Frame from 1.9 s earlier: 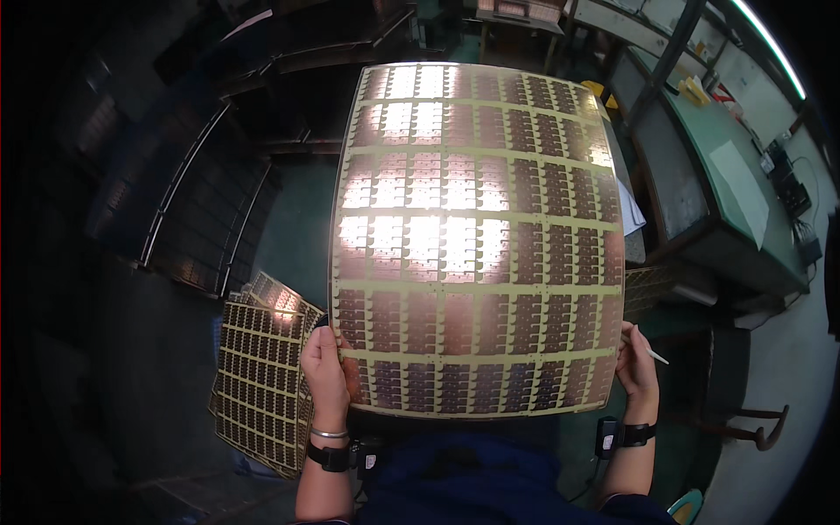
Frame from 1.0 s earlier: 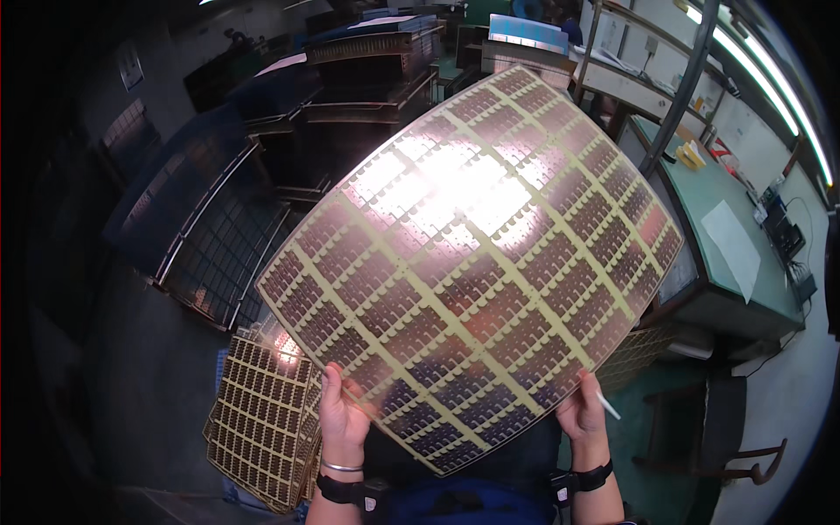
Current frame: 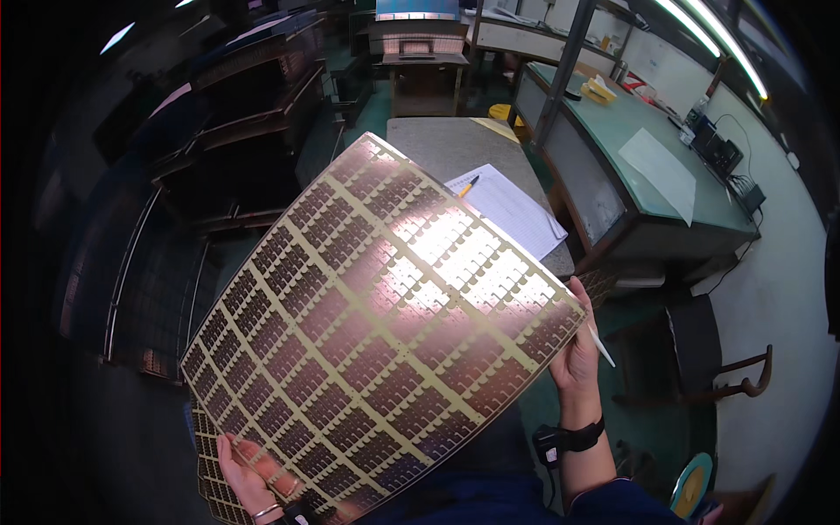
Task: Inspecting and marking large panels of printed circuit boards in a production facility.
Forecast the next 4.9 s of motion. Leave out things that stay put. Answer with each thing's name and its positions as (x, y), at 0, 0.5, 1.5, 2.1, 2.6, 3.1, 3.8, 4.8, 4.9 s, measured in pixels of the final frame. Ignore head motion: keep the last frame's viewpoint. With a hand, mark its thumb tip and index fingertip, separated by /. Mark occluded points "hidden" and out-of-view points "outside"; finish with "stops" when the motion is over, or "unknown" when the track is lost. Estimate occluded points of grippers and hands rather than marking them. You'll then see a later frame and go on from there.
copper circuit board panel: (374, 328) (346, 301) (350, 392) (319, 281) (326, 288) (306, 288) (359, 276) (329, 324) (325, 335)
white marker pen: (601, 346) (612, 317) (599, 302) (563, 351) (599, 341) (582, 323) (598, 326) (629, 317) (626, 313)
left hand: (223, 437)/(225, 432) (196, 432)/(201, 421) (206, 410)/(222, 380) (268, 391)/(274, 377) (253, 407)/(250, 395) (244, 410)/(238, 392) (243, 416)/(249, 381) (237, 424)/(234, 412) (232, 427)/(228, 414)
right hand: (577, 306)/(569, 281) (580, 291)/(563, 275) (563, 282)/(538, 280) (526, 334)/(513, 303) (570, 326)/(547, 308) (544, 303)/(526, 300) (569, 295)/(559, 284) (609, 282)/(597, 273) (607, 282)/(594, 275)

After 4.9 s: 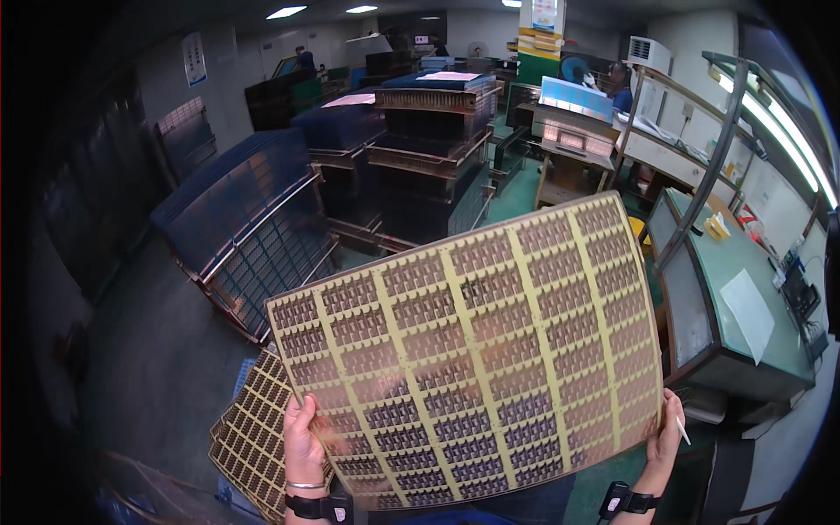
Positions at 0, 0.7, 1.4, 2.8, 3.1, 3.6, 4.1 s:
copper circuit board panel: (475, 357) (476, 419) (486, 408) (299, 391) (251, 435) (267, 452) (267, 452)
white marker pen: (681, 428) (678, 425) (674, 421) (649, 409) (648, 408) (601, 408) (558, 405)
left hand: (309, 397)/(312, 385) (255, 382)/(260, 359) (328, 469)/(334, 452) (305, 498)/(305, 482) (271, 507)/(280, 499) (353, 447)/(359, 437) (397, 441)/(405, 429)
right hand: (675, 397)/(666, 390) (676, 359)/(667, 349) (649, 395)/(638, 371) (640, 388)/(621, 370) (628, 384)/(610, 367) (578, 378)/(568, 366) (544, 386)/(550, 377)

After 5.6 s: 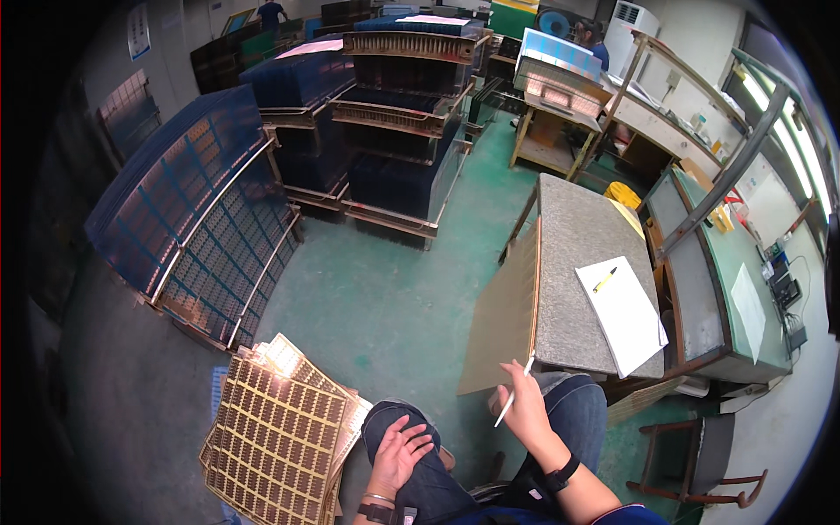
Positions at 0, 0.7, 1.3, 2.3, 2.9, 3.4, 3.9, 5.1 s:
copper circuit board panel: (505, 319) (505, 319) (474, 296) (313, 316) (438, 329) (450, 311) (468, 368) (476, 289)
white marker pen: (513, 392) (592, 387) (600, 392) (601, 375) (668, 387) (711, 375) (700, 381) (657, 396)
right hand: (507, 387)/(511, 364) (586, 378)/(587, 364) (595, 381)/(595, 369) (582, 354)/(572, 339) (652, 350)/(640, 355) (704, 341)/(698, 326) (658, 342)/(639, 327) (637, 377)/(619, 365)

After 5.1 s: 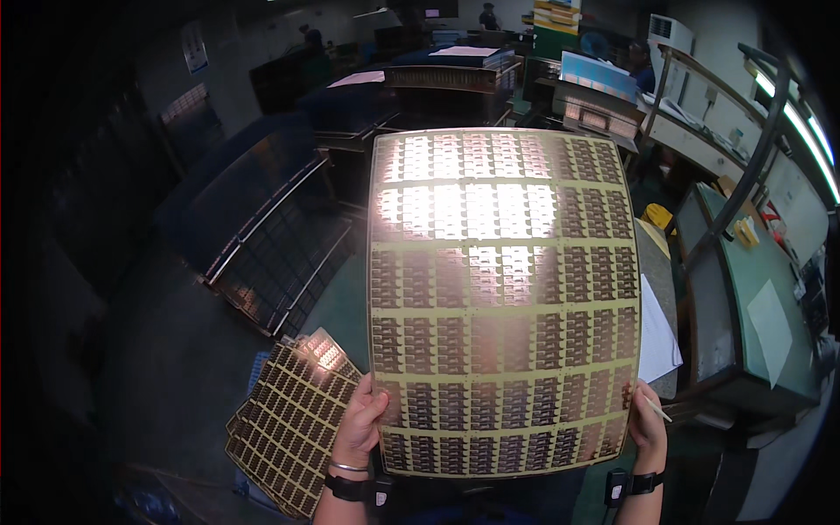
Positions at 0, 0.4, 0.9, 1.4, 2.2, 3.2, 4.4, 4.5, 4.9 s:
copper circuit board panel: (503, 302) (521, 299) (495, 299) (465, 344) (516, 399) (522, 398) (357, 369) (350, 363) (318, 380)
white marker pen: (658, 409) (650, 411) (653, 410) (689, 398) hidden (682, 392) hidden hidden (486, 374)
left hand: (387, 393)/(390, 369) (348, 378)/(382, 362) (377, 385)/(383, 371) (289, 398)/(299, 394) (313, 383)/(310, 363) (354, 414)/(364, 399) (292, 424)/(310, 402) (312, 430)/(333, 410) (325, 443)/(334, 433)
right hand: (639, 389)/(625, 377) (637, 385)/(631, 370) (641, 380)/(630, 360) (672, 370)/(657, 364) (682, 382)/(681, 367) (692, 466)/(693, 451) (565, 354)/(552, 331) (548, 351)/(534, 328) (456, 366)/(450, 345)

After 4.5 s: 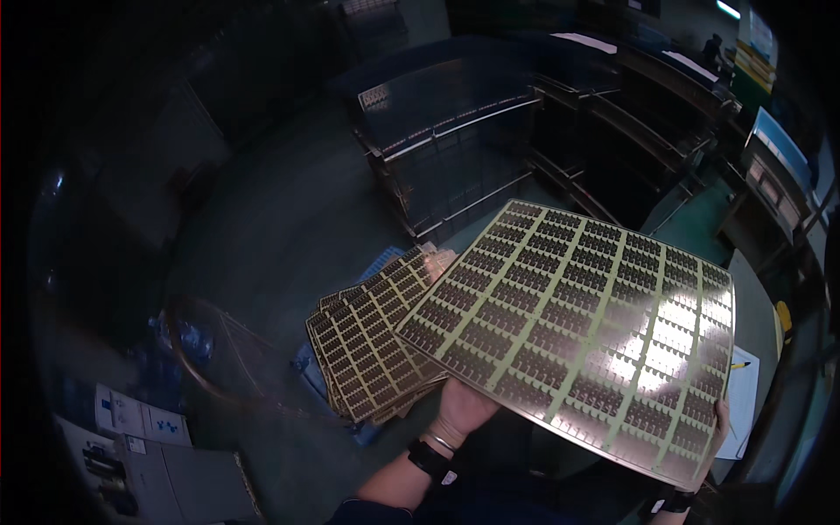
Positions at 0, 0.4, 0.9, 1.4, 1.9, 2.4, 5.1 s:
copper circuit board panel: (588, 328) (510, 320) (406, 322) (418, 333) stops
copper circuit board panel: hidden (675, 341) (675, 341) (675, 341) (690, 324) (724, 296) (675, 394)
white marker pen: hidden (654, 385) (684, 403) (672, 376) (684, 364) (750, 476) (739, 472)
left hand: (456, 361)/(490, 350) (447, 374)/(460, 367) (386, 377)/(393, 375) (466, 359)/(466, 349) (504, 369)/(511, 361) (512, 328)/(529, 320) (485, 340)/(496, 324)
right hand: (708, 391)/(703, 365) (639, 366)/(633, 341) (679, 382)/(680, 366) (669, 363)/(685, 356) (684, 354)/(695, 342) (756, 443)/(764, 422) (740, 441)/(734, 426)

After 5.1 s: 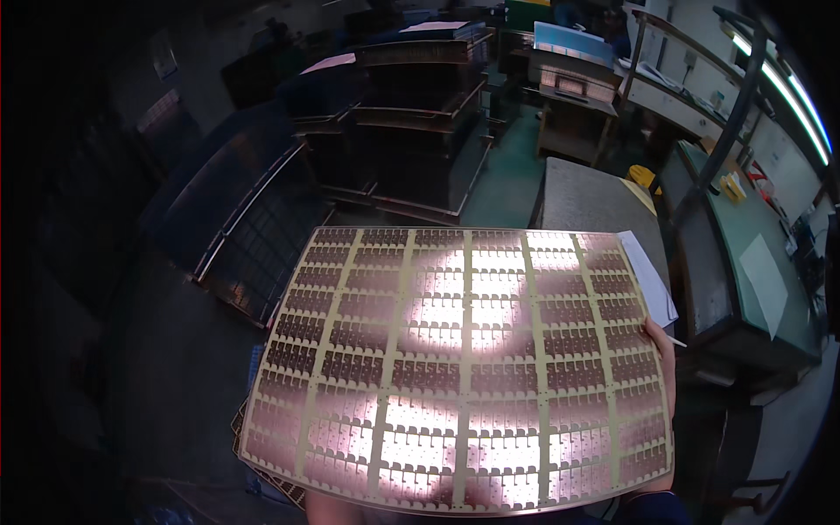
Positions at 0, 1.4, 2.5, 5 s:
copper circuit board panel: (462, 361) (490, 313) (504, 270) (517, 285)
white marker pen: (675, 340) (659, 356) (665, 362) (677, 331)
left hand: (320, 396)/(327, 377) (366, 386)/(366, 369) (365, 384)/(367, 376) (371, 367)/(395, 335)
right hand: (649, 317)/(630, 310) (634, 345)/(613, 325) (664, 321)/(649, 299) (655, 299)/(643, 285)

